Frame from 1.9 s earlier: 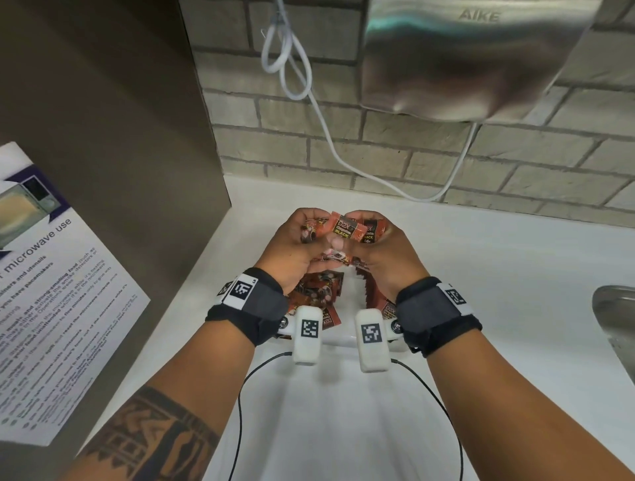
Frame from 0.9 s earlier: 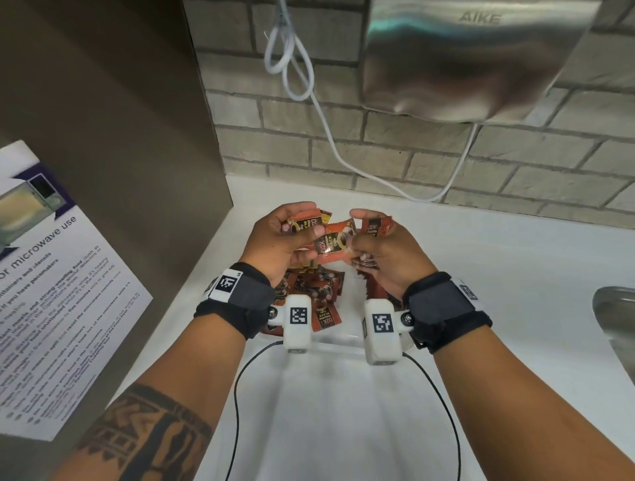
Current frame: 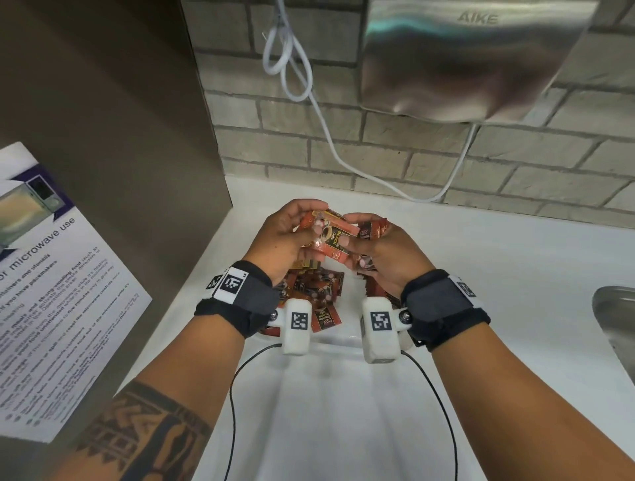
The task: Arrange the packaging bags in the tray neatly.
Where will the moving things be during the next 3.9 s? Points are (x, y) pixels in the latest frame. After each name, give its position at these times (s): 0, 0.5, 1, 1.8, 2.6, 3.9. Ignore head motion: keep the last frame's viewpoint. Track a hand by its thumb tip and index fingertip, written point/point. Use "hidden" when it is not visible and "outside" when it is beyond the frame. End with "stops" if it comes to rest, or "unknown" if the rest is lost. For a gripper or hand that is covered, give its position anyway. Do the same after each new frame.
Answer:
bunch of orange coffee sachets: (335, 236) (355, 235) (358, 225) (354, 272) (341, 227) hidden
left hand: (324, 228)/(326, 210) (336, 238)/(324, 223) (328, 234)/(325, 223) (357, 292)/(389, 230) (363, 209)/(373, 205) (321, 289)/(338, 276)
right hand: (341, 241)/(344, 221) (354, 226)/(359, 206) (351, 234)/(359, 211) (331, 259)/(324, 249) (332, 228)/(319, 214) (370, 222)/(369, 219)

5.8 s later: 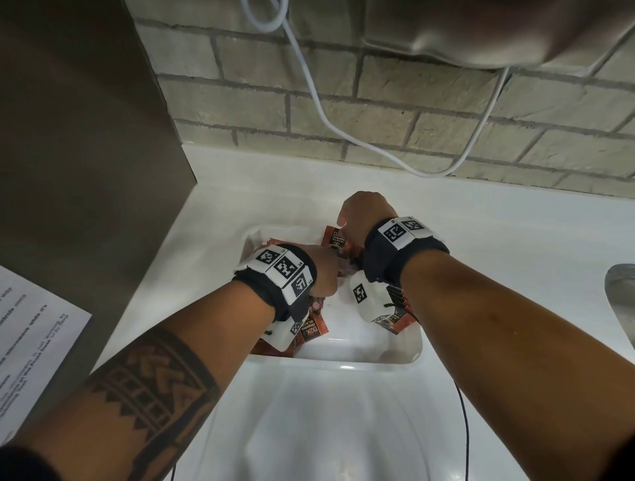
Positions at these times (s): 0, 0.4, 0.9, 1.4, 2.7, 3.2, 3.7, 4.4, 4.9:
orange coffee sachet: hidden (319, 230) (332, 212) (335, 240) (335, 242) (338, 249) (338, 249) hidden hidden
orange coffee sachet: hidden hidden hidden hidden hidden hidden (312, 220) (338, 241) (335, 243)
left hand: (329, 277)/(338, 268) (325, 252)/(329, 246) (334, 212)/(326, 226) (314, 268)/(310, 268) (317, 276)/(320, 268) (308, 281)/(319, 266) (323, 237)/(316, 232) (326, 265)/(308, 265) (343, 280)/(327, 274)
right hand: (346, 225)/(345, 225) (358, 206)/(344, 209) (352, 208)/(347, 210) (352, 224)/(357, 228) (347, 224)/(345, 224) (354, 219)/(350, 220) (325, 234)/(324, 219) (351, 219)/(345, 224) (345, 230)/(351, 233)

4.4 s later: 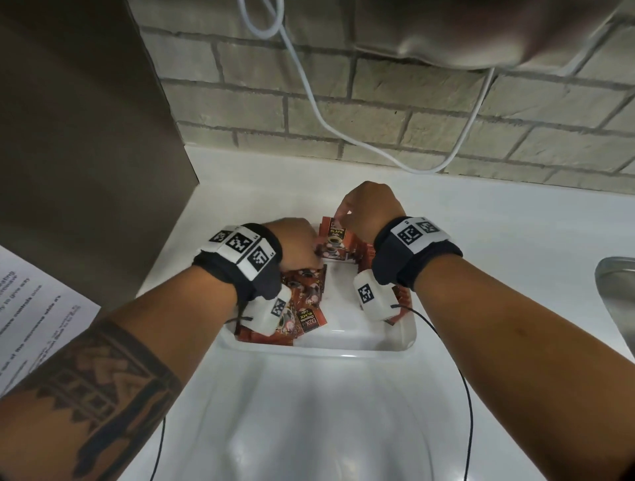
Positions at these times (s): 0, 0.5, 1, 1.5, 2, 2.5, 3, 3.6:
orange coffee sachet: hidden hidden hidden (322, 255) (339, 221) (335, 239) stops
left hand: (324, 258)/(307, 259) (340, 273)/(325, 268) (341, 269)/(331, 264) (329, 260)/(331, 263) (326, 223)/(329, 225) (331, 256)/(328, 261) (332, 269)/(325, 273) (325, 253)/(326, 257)
right hand: (347, 215)/(342, 220) (342, 226)/(347, 228) (347, 228)/(342, 229) (343, 224)/(351, 228) (353, 209)/(355, 209) (355, 223)/(357, 232) (350, 227)/(346, 232) (359, 216)/(346, 226)

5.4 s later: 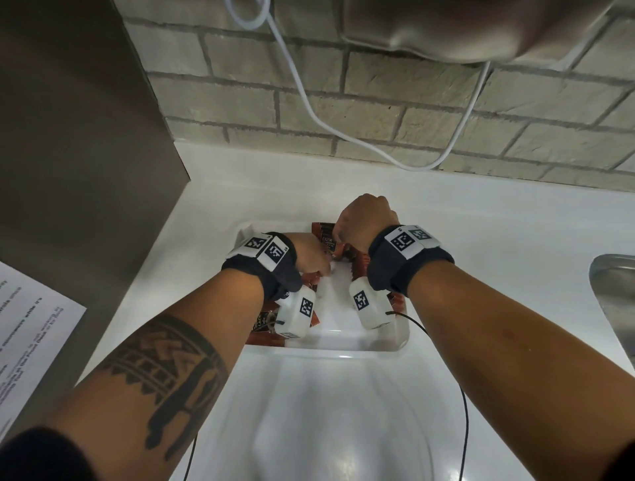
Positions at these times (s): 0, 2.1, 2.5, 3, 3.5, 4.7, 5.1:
left hand: (328, 271)/(320, 274) (303, 279)/(304, 278) (314, 278)/(314, 275) (317, 275)/(318, 274) (292, 251)/(284, 253) (289, 266)/(285, 247) (304, 275)/(298, 251)
right hand: (342, 229)/(350, 233) (338, 237)/(338, 239) (345, 237)/(333, 245) (343, 231)/(332, 231) (333, 264)/(337, 284) (321, 270)/(316, 263) (321, 274)/(322, 275)

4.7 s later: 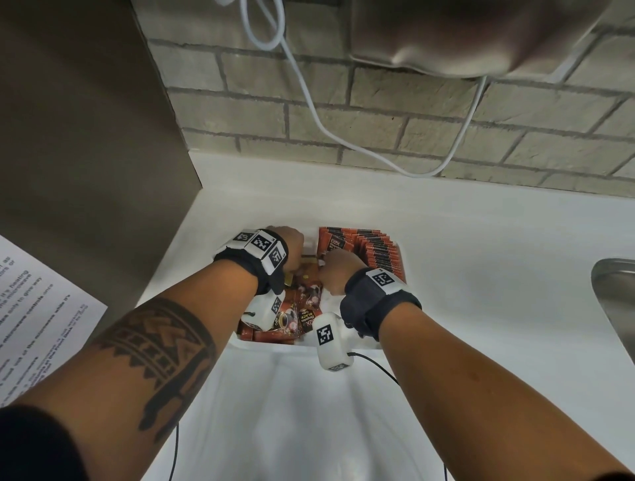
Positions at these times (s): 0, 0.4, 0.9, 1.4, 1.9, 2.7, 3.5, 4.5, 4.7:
bunch of orange and yellow coffee sachets: hidden hidden (316, 281) (313, 280) (310, 286) (305, 284) (304, 268) (384, 230) (392, 237)
left hand: (298, 268)/(293, 251) (312, 277)/(305, 254) (308, 288)/(315, 260) (303, 284)/(312, 263) (299, 273)/(309, 267) (294, 265)/(304, 265) (310, 264)/(306, 247) (338, 303)/(327, 288) (350, 315)/(340, 271)
right hand: (329, 272)/(324, 266) (329, 276)/(329, 278) (321, 273)/(321, 271) (315, 286)/(311, 271) (318, 267)/(316, 275) (305, 258)/(321, 282) (307, 278)/(312, 283) (389, 231)/(388, 226) (395, 237)/(394, 232)

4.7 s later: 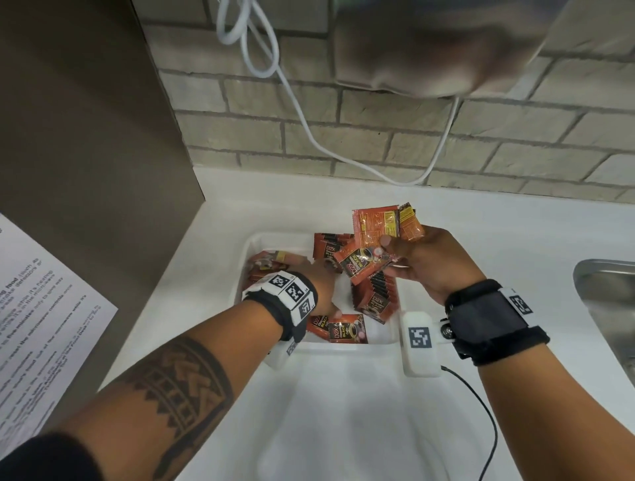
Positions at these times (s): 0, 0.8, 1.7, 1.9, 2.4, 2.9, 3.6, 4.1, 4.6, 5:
bunch of orange and yellow coffee sachets: (379, 238) (367, 232) (354, 248) (334, 256) (338, 261) (335, 266) (312, 257) (311, 263) (318, 256) (301, 266)
orange coffee sachet: hidden hidden hidden hidden hidden hidden (356, 226) (338, 252) (360, 250) (373, 235)
orange sachet with yellow stripe: hidden hidden hidden hidden hidden hidden (319, 246) (315, 242) (325, 245) (347, 234)
left hand: (344, 313)/(335, 274) (337, 320)/(324, 269) (310, 273)/(307, 272) (322, 232)/(324, 232) (331, 272)/(328, 247) (331, 258)/(329, 232) (310, 244)/(306, 240) (314, 246)/(311, 239) (315, 241)/(314, 236) (308, 244)/(311, 240)
right hand: (381, 238)/(381, 234) (370, 231)/(370, 228) (360, 250)/(357, 246) (343, 256)/(333, 250) (349, 260)/(341, 260) (342, 257)/(331, 231) (353, 233)/(362, 234) (334, 263)/(352, 250) (356, 238)/(358, 231) (349, 244)/(348, 233)

